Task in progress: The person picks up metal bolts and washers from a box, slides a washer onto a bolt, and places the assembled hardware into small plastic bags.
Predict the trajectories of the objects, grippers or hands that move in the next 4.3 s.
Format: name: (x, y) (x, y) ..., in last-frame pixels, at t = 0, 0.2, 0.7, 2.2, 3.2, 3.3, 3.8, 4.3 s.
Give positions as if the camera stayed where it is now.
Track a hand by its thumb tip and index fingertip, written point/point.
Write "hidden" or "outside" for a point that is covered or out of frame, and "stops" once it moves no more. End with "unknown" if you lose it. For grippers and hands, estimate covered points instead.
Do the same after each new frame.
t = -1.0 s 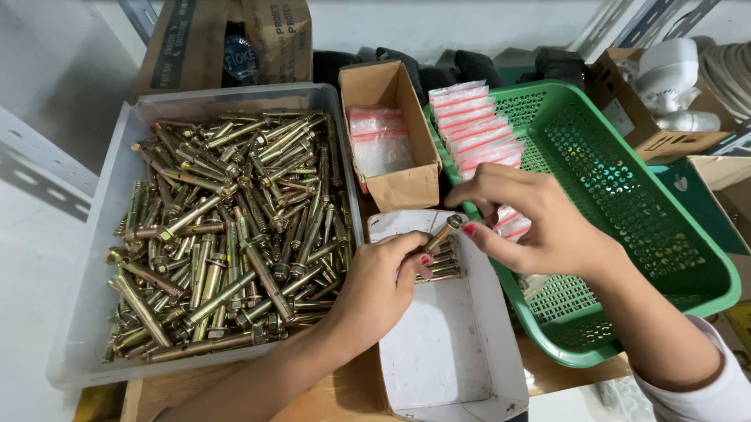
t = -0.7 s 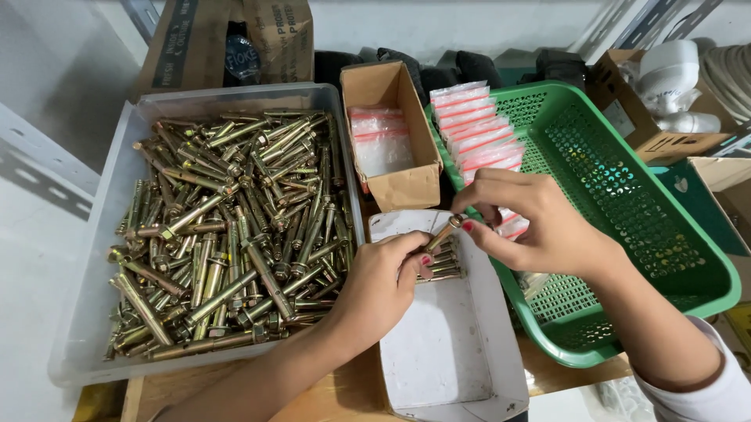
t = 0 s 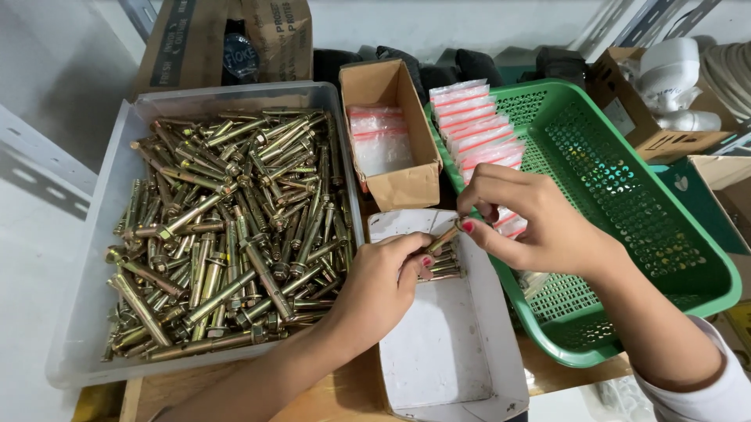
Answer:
brass-colored anchor bolt with washer and nut: (444, 237) (442, 236) (448, 238) (436, 233) (424, 252) (423, 255) (425, 249) (425, 249)
left hand: (423, 255)/(437, 249) (423, 255)/(437, 248) (433, 262)/(439, 251) (422, 245)/(426, 236) (420, 284)/(416, 274) (420, 279)/(417, 265) (360, 186)/(364, 168) (351, 146)/(360, 128)
right hand: (463, 218)/(460, 218) (459, 217)/(452, 217) (463, 211)/(466, 224) (456, 232)/(456, 230) (447, 281)/(448, 271) (440, 284)/(442, 265) (409, 166)/(414, 146) (381, 140)/(377, 130)

